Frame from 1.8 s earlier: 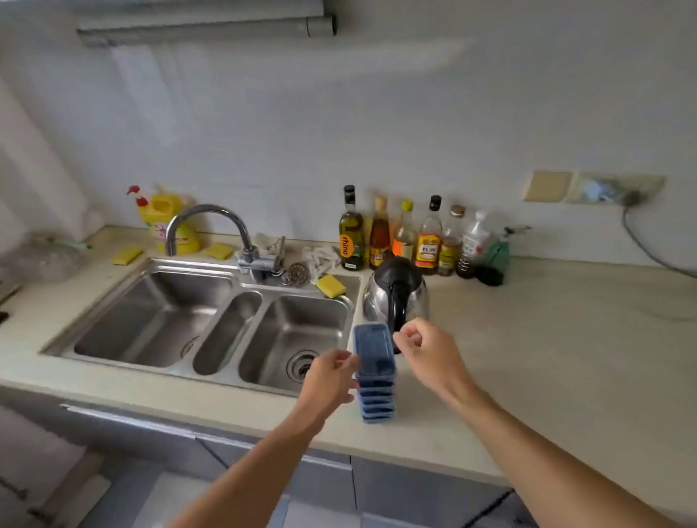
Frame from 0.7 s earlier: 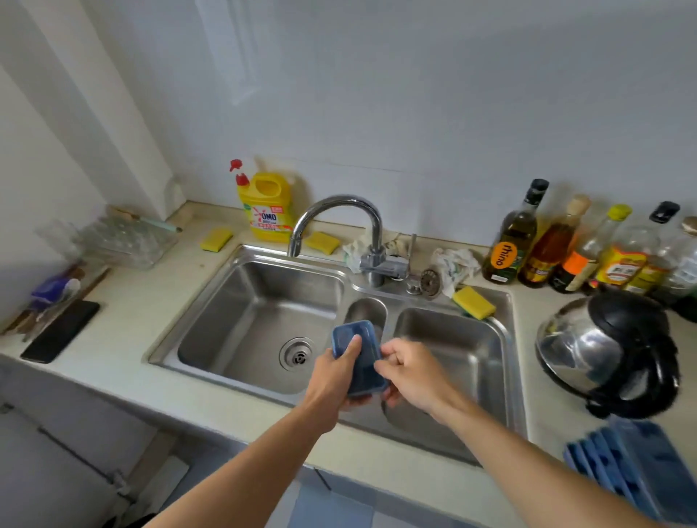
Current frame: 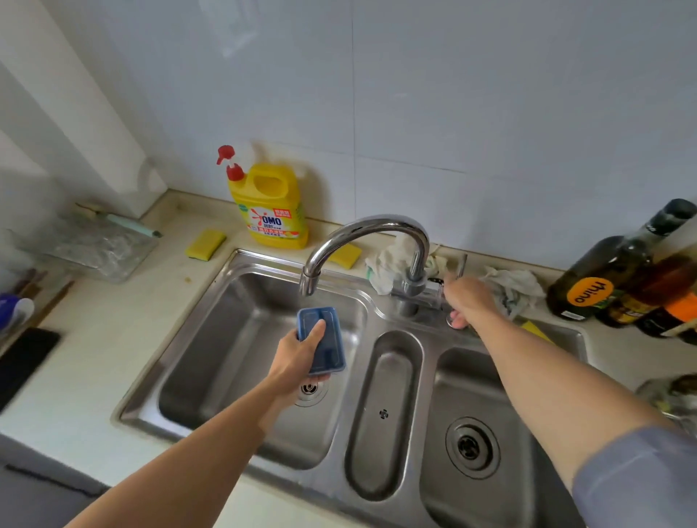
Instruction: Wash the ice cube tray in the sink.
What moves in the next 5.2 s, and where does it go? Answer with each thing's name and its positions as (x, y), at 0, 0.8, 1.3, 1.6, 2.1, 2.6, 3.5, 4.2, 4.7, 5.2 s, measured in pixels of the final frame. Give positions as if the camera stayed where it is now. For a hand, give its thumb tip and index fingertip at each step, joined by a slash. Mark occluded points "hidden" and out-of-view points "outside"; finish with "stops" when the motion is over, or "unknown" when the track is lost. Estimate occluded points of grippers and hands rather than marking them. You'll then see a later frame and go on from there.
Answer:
blue ice cube tray: (321, 340) (315, 314) (314, 316) (309, 311) (315, 326) (301, 315) (328, 318) (317, 325) (320, 319) (307, 306)
clear plastic tray lid: (321, 339) (319, 317) (326, 321) (328, 319) (335, 330) (326, 319) (408, 477) (412, 494) stops
left hand: (325, 324)/(322, 332) (315, 301)/(313, 308) (321, 301)/(320, 309) (298, 285)/(323, 305) (313, 287)/(320, 303) (303, 282)/(309, 297) (334, 297)/(337, 308) (312, 312)/(318, 306) (299, 323)/(307, 318) (293, 292)/(301, 298)
right hand: (447, 267)/(450, 303) (454, 279)/(447, 302) (317, 321)/(334, 316) (290, 325)/(312, 312) (310, 315)/(312, 315) (301, 309)/(301, 308) (408, 506)/(415, 456) (377, 414)/(394, 402) (335, 321)/(335, 318) (318, 315)/(319, 304)

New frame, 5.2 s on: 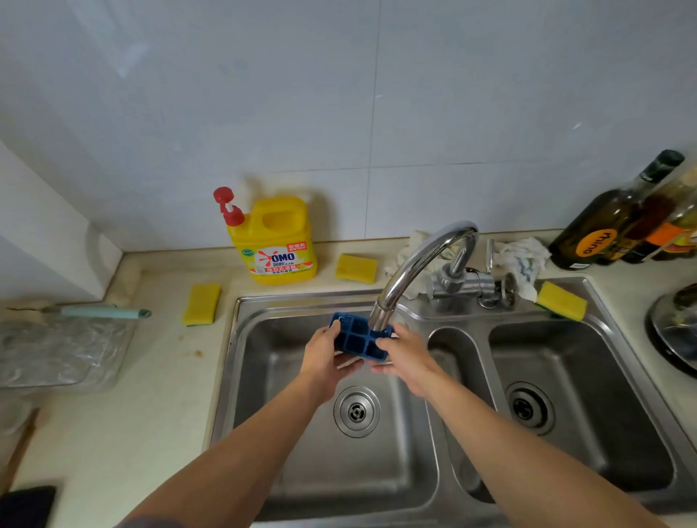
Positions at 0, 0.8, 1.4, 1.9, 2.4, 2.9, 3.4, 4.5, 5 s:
blue ice cube tray: (360, 337) (382, 346) (387, 348) (384, 346) (381, 350) (380, 350) (379, 346) (348, 335) (354, 334)
left hand: (340, 328)/(347, 330) (371, 326)/(366, 330) (374, 329)/(369, 331) (369, 330)/(366, 331) (360, 335)/(362, 335) (360, 336)/(363, 336) (366, 341)/(365, 339) (333, 345)/(343, 330) (340, 327)/(343, 327)
right hand: (377, 342)/(374, 331) (485, 261)/(489, 287) (476, 289)/(479, 288) (483, 276)/(481, 285) (484, 279)/(488, 288) (479, 280)/(483, 286) (457, 289)/(468, 298) (369, 338)/(365, 329) (362, 344)/(367, 336)

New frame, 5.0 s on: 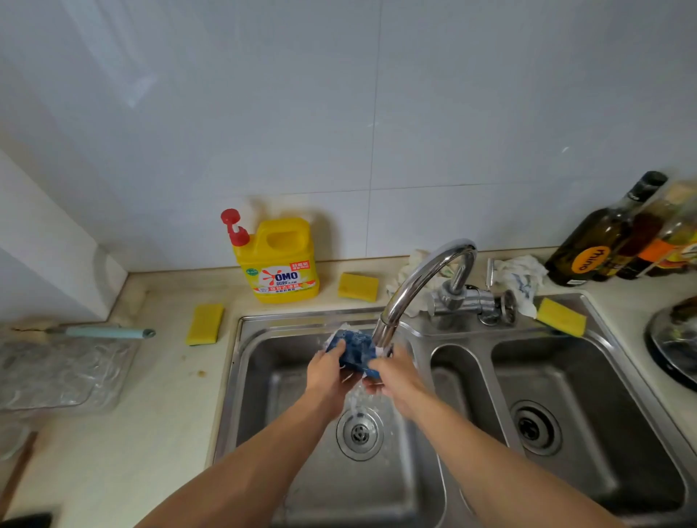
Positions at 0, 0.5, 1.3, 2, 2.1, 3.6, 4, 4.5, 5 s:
blue ice cube tray: (357, 352) (370, 353) (360, 349) (372, 365) (373, 365) (377, 362) (393, 365) (378, 362) (384, 362)
left hand: (343, 345)/(346, 345) (344, 331)/(358, 335) (350, 335)/(353, 335) (364, 366)/(370, 352) (363, 360)/(371, 350) (350, 339)/(362, 353) (360, 339)/(376, 351) (342, 338)/(363, 354) (346, 337)/(367, 347)
right hand: (366, 361)/(370, 354) (389, 337)/(377, 351) (374, 336)/(362, 345) (380, 361)/(382, 358) (377, 354)/(376, 356) (390, 364)/(386, 351) (411, 345)/(403, 353) (402, 338)/(391, 344) (409, 335)/(397, 347)

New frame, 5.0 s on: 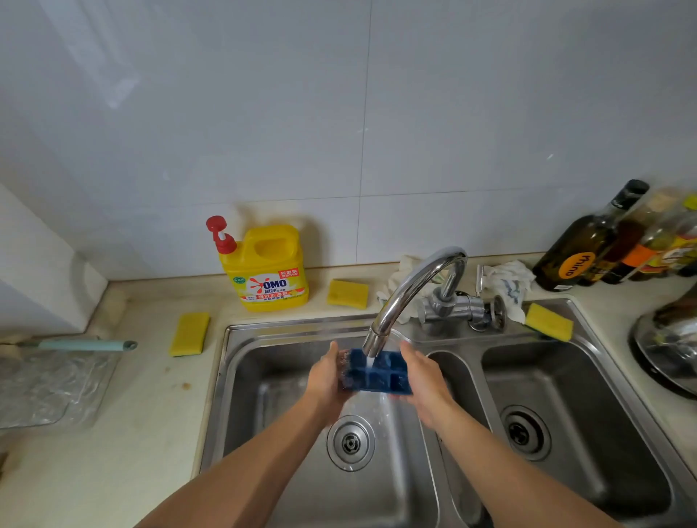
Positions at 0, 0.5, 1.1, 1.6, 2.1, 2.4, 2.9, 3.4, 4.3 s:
blue ice cube tray: (376, 371) (348, 364) (368, 375) (346, 374) (375, 383) (375, 395) (413, 390) (553, 320) (560, 389)
left hand: (336, 346)/(358, 356) (319, 342)/(330, 348) (333, 348)/(351, 359) (315, 355)/(327, 370) (349, 349)/(363, 360) (353, 362)/(366, 374) (363, 406)/(367, 417) (437, 412)/(441, 426) (489, 436)/(490, 451)
right hand: (400, 344)/(388, 356) (371, 348)/(361, 355) (388, 347)/(374, 363) (369, 357)/(356, 369) (395, 360)/(381, 382) (393, 378)/(386, 392) (419, 400)/(422, 391) (594, 362)/(607, 333) (612, 417)/(613, 397)

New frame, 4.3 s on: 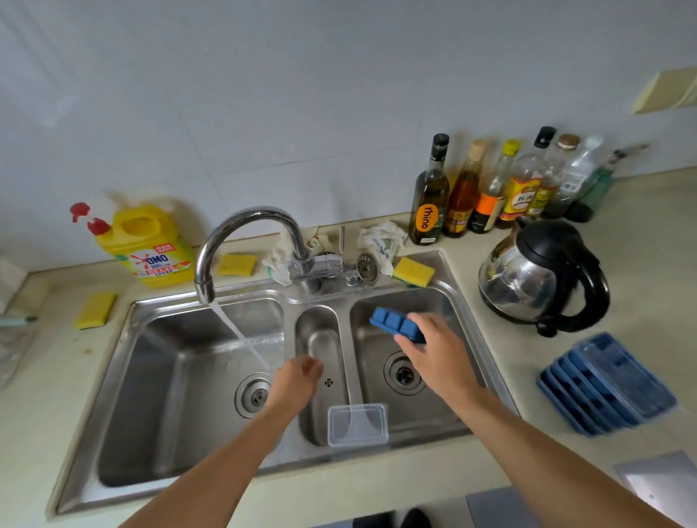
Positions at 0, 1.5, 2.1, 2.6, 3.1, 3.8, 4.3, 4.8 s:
blue ice cube tray: (397, 324) (550, 416) (554, 409) (546, 402) stops
blue ice cube tray: (622, 378) (587, 363) (601, 350) (442, 327) (296, 349) (230, 334) (242, 330) (228, 335)
clear plastic tray lid: (626, 375) (599, 359) (615, 346) (451, 323) (295, 346) (225, 329) (237, 316) (271, 302)
left hand: (317, 364)/(319, 377) (513, 396)/(516, 394) (518, 388)/(516, 388) (412, 328)/(432, 345) (259, 332)/(303, 332) (205, 309)/(244, 326) (235, 306)/(246, 319) (212, 309)/(226, 330)
right hand: (398, 334)/(408, 320) (597, 389)/(605, 335) (608, 375)/(619, 326) (443, 349)/(454, 315) (291, 374)/(295, 322) (240, 346)/(224, 329) (256, 342)/(244, 316) (295, 310)/(290, 305)

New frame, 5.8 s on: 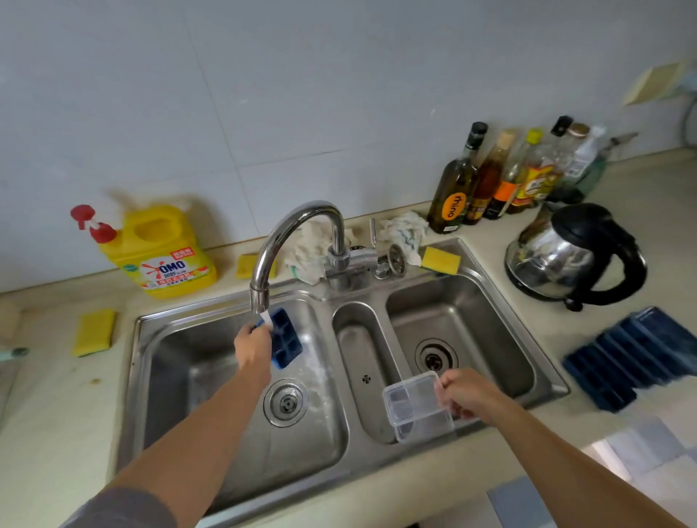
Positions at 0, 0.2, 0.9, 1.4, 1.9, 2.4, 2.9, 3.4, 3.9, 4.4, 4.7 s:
blue ice cube tray: (280, 337) (283, 341) (287, 338) (266, 331) (278, 326) (241, 335) (275, 333) (283, 327) (287, 323) (255, 332) (241, 339)
clear plastic tray lid: (415, 398) (418, 412) (409, 416) (409, 416) (409, 416) (409, 416) (409, 416) (409, 416) (409, 416) hidden hidden
left hand: (270, 335)/(270, 325) (273, 336)/(271, 334) (269, 351)/(277, 333) (256, 344)/(263, 329) (230, 314)/(260, 323) (205, 328)/(225, 332) (237, 325)/(264, 329) (260, 324)/(282, 328) (257, 319)/(290, 323) (223, 309)/(237, 320) (209, 315)/(222, 330)
right hand: (445, 399)/(441, 401) (451, 413)/(450, 416) (343, 343)/(350, 347) (282, 317)/(279, 309) (287, 297)/(282, 312) (256, 305)/(251, 321) (293, 298)/(286, 315) (287, 284)/(283, 306) (291, 282)/(291, 309) (271, 308)/(260, 318) (261, 320)/(247, 331)

